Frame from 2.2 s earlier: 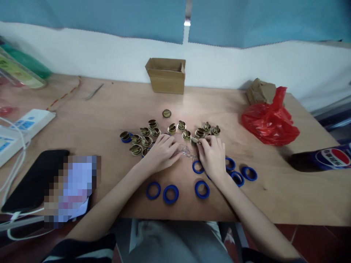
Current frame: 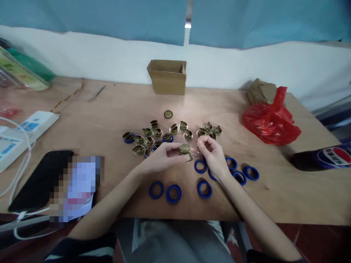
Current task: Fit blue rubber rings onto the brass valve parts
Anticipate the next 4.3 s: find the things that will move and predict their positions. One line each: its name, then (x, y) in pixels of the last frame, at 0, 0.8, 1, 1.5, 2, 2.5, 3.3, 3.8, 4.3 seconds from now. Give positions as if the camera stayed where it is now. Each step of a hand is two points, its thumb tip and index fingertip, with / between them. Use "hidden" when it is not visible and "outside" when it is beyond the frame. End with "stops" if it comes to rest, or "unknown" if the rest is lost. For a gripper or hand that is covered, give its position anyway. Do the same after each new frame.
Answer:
right hand: (197, 140)/(198, 144) (196, 142)/(198, 151) (196, 142)/(198, 149) (196, 142)/(198, 149) (196, 142)/(197, 149) (200, 145)/(199, 148) (192, 148)/(195, 157) (195, 145)/(196, 153) (193, 147)/(192, 152)

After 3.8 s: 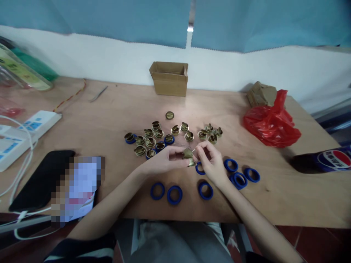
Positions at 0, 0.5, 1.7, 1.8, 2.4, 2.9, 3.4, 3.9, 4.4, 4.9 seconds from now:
left hand: (194, 163)/(199, 161) (191, 158)/(193, 154) (193, 160)/(195, 145) (193, 160)/(195, 145) (192, 160)/(193, 148) (192, 159)/(192, 147) (192, 160)/(194, 147) (193, 164)/(196, 151) (193, 163)/(195, 151) (191, 158)/(195, 148)
right hand: (197, 146)/(197, 154) (195, 148)/(193, 153) (200, 148)/(203, 157) (201, 148)/(204, 157) (196, 149)/(198, 155) (193, 153)/(195, 160) (193, 155)/(194, 165) (193, 161)/(196, 170) (194, 158)/(195, 166) (195, 150)/(202, 148)

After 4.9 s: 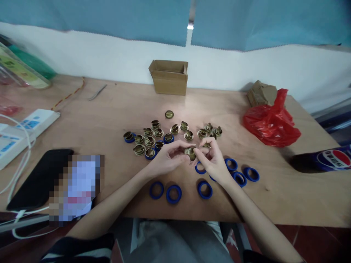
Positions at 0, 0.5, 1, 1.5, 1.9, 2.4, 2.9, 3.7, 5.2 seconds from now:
brass valve part: (190, 153) (185, 146) hidden hidden hidden hidden hidden hidden hidden
brass valve part: (207, 145) (207, 145) (207, 145) (207, 145) (205, 143) (192, 149) (185, 142) (188, 149) (191, 146)
blue rubber ring: (201, 167) (201, 167) (201, 167) (201, 167) (201, 167) (201, 167) (201, 167) (199, 148) (191, 147)
left hand: (190, 157)/(194, 147) (185, 150)/(190, 142) (182, 156)/(179, 159) (168, 155)/(169, 157) (178, 146)/(179, 148) (190, 157)/(192, 148) (188, 152)/(184, 140) (191, 161)/(186, 145) (187, 146)/(191, 144)
right hand: (194, 149)/(202, 147) (196, 146)/(201, 144) (205, 141)/(209, 141) (208, 143)/(208, 143) (209, 142)/(206, 144) (198, 147)/(196, 147) (198, 170)/(199, 164) (199, 154)/(201, 143) (199, 149)/(197, 147)

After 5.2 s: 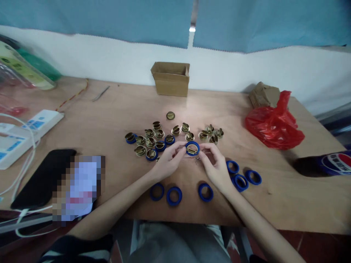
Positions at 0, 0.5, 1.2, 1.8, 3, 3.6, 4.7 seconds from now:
brass valve part: (192, 148) (194, 151) (193, 152) (193, 157) (178, 138) (179, 139) (181, 142)
blue rubber ring: (192, 148) (194, 149) (193, 151) (193, 154) (178, 141) (178, 142) (180, 144)
left hand: (188, 148)/(192, 146) (191, 150)/(194, 147) (195, 159)/(199, 145) (191, 151)/(197, 152) (183, 143)/(178, 134) (185, 145)/(181, 135) (185, 147)/(181, 138)
right hand: (200, 151)/(198, 149) (199, 152)/(196, 150) (199, 154)/(194, 152) (201, 154)/(199, 157) (190, 155)/(194, 156) (184, 155)/(191, 156) (186, 158)/(190, 161)

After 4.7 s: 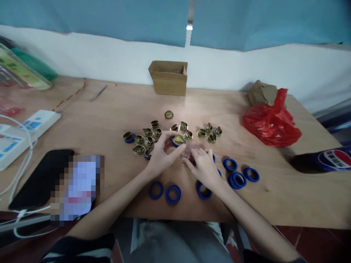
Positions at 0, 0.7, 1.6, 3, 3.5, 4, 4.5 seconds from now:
brass valve part: (179, 140) (186, 150) (186, 155) (182, 160) (184, 158) (184, 160) (180, 151)
blue rubber ring: (178, 142) (185, 150) (183, 156) (183, 158) (184, 158) (184, 159) (183, 150)
left hand: (184, 146)/(180, 136) (189, 155)/(187, 142) (183, 157)/(193, 148) (185, 165)/(190, 152) (185, 165)/(189, 151) (187, 164)/(191, 153) (191, 157)/(189, 139)
right hand: (185, 157)/(189, 160) (189, 155)/(192, 156) (187, 158)/(191, 162) (185, 164)/(183, 162) (184, 161)/(189, 168) (188, 156)/(195, 163) (197, 146)/(203, 157)

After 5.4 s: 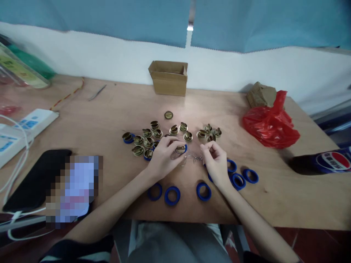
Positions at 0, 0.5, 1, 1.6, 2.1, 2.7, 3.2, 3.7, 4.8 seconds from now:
brass valve part: (180, 149) (180, 147) (182, 150) (179, 151) (187, 154) (175, 173) (175, 178) stops
blue rubber ring: (183, 149) (183, 147) (184, 150) (184, 149) (186, 155) (180, 169) (175, 179) stops
left hand: (183, 151)/(185, 145) (184, 151)/(185, 143) (186, 154)/(186, 143) (186, 155)/(187, 142) (184, 152)/(192, 149) (186, 182)/(182, 181) (180, 195)/(180, 179) (181, 154)/(180, 155) (162, 142)/(159, 139)
right hand: (201, 143)/(206, 154) (200, 144)/(205, 156) (199, 146)/(204, 156) (199, 146)/(204, 157) (202, 146)/(205, 157) (201, 147)/(204, 158) (197, 151)/(201, 161) (193, 152)/(198, 162) (193, 154)/(194, 159)

